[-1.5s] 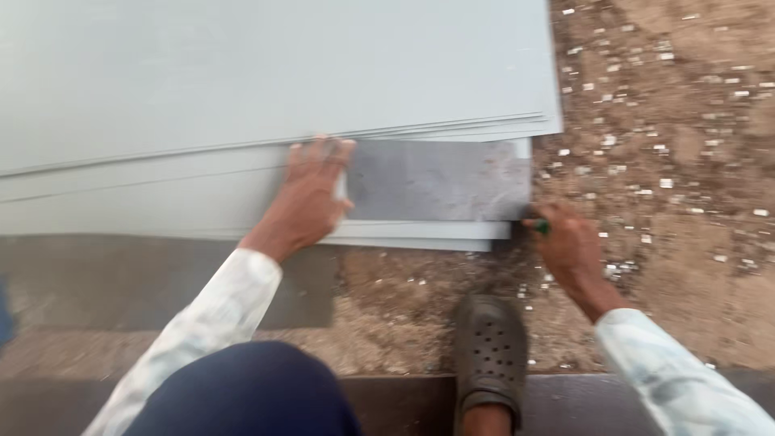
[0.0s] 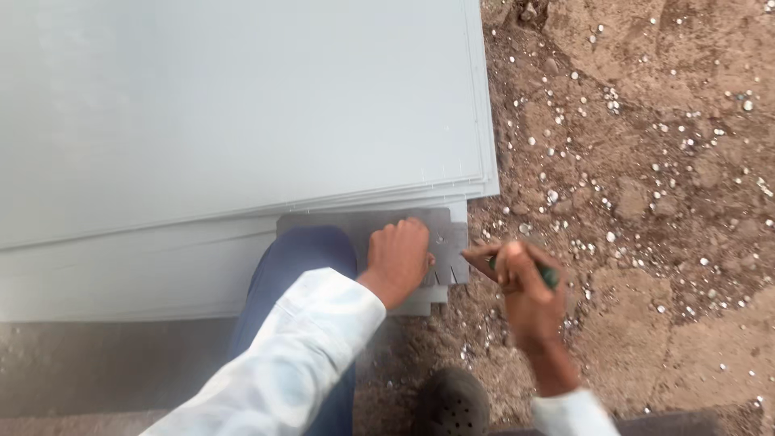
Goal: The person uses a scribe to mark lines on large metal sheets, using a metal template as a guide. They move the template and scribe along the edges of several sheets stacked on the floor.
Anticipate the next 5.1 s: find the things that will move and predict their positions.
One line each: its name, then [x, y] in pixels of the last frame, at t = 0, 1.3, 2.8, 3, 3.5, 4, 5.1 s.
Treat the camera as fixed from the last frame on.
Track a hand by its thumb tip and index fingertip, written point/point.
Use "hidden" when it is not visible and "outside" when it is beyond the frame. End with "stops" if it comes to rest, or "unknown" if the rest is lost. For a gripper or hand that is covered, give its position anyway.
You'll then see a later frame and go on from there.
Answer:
dark metal template plate: [373, 246] [370, 246] [367, 249] [358, 249] [386, 246] [427, 225] [309, 347]
green-handled scribe: [523, 266] [509, 220] [463, 313] [440, 335] [761, 328] [292, 344] [631, 165]
left hand: [434, 259]/[416, 243] [427, 245]/[415, 238] [425, 250]/[407, 241] [415, 241]/[404, 234] [319, 256]/[318, 251] [332, 244]/[348, 233] [234, 333]/[261, 288]
right hand: [507, 248]/[487, 271] [498, 210]/[483, 211] [450, 297]/[429, 296] [427, 330]/[415, 338] [704, 325]/[689, 332] [271, 323]/[278, 329] [612, 175]/[619, 176]

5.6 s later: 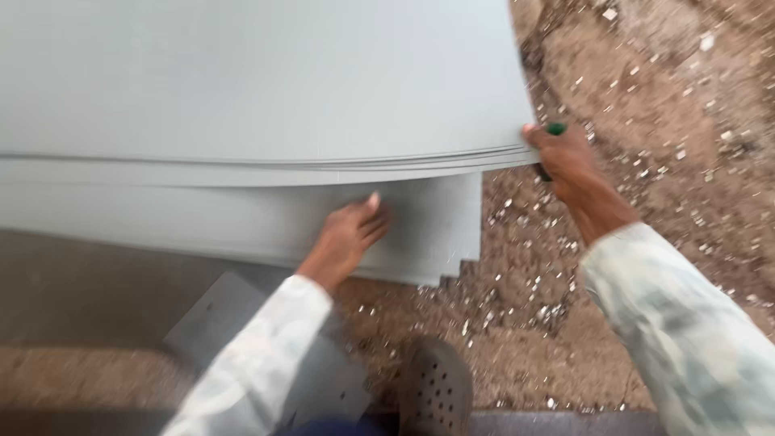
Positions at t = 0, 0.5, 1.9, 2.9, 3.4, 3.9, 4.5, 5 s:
dark metal template plate: [266, 357] [266, 357] hidden [386, 218] [385, 229] [377, 245] [366, 245] [362, 244]
green-handled scribe: [553, 133] [488, 224] [496, 256] [475, 269] [472, 276] [456, 293] [488, 236] [462, 241]
stack of large pale grey metal sheets: [262, 85] [259, 121] [272, 113] stops
single large pale grey metal sheet: [221, 234] [221, 234] [276, 221] [199, 232] stops
left hand: [369, 197]/[375, 205] [343, 208]/[349, 210] [274, 307]/[279, 302] [292, 209]/[298, 193] [295, 261]/[314, 198] [298, 254]/[318, 203] [415, 237]/[415, 232] [423, 234]/[412, 221]
right hand: [524, 124]/[525, 138] [473, 218]/[484, 211] [471, 237]/[471, 239] [464, 267]/[469, 258] [461, 270]/[468, 263] [456, 287]/[457, 274] [484, 222]/[476, 240] [456, 228]/[450, 240]

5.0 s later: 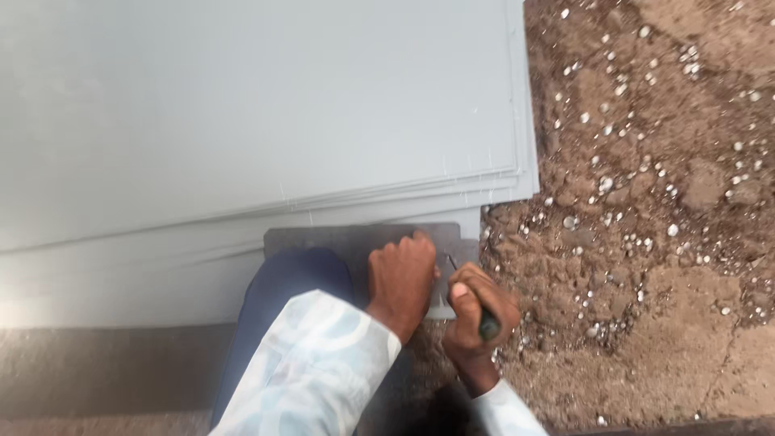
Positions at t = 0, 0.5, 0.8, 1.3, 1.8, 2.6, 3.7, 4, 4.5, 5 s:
dark metal template plate: [367, 263] [365, 259] [359, 267] [363, 253] [364, 255] [374, 267] [406, 235] [407, 256] [387, 233] [389, 231]
green-handled scribe: [477, 305] [512, 260] [542, 328] [494, 371] [463, 370] [594, 401] [280, 364] [327, 348] [503, 288] [518, 296]
left hand: [433, 265]/[418, 250] [430, 264]/[413, 252] [418, 267]/[405, 258] [436, 254]/[415, 244] [432, 248]/[419, 244] [294, 243]/[299, 244] [317, 245]/[319, 236] [314, 225]/[326, 197] [281, 254]/[278, 201] [282, 255]/[282, 203]
right hand: [468, 287]/[461, 299] [501, 251]/[487, 270] [520, 306]/[496, 305] [483, 347]/[466, 361] [453, 353]/[439, 363] [582, 375]/[554, 389] [258, 351]/[263, 367] [324, 314]/[320, 329] [514, 299]/[514, 269] [506, 279]/[510, 266]

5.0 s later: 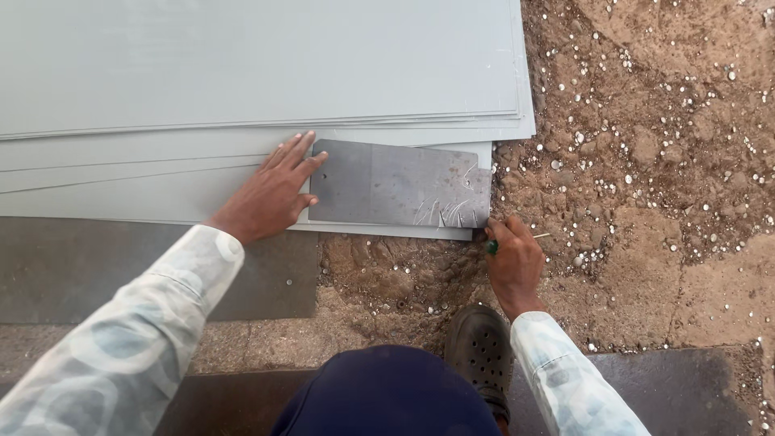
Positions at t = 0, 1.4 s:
left hand: [313, 197]/[320, 153] [328, 211]/[342, 156]

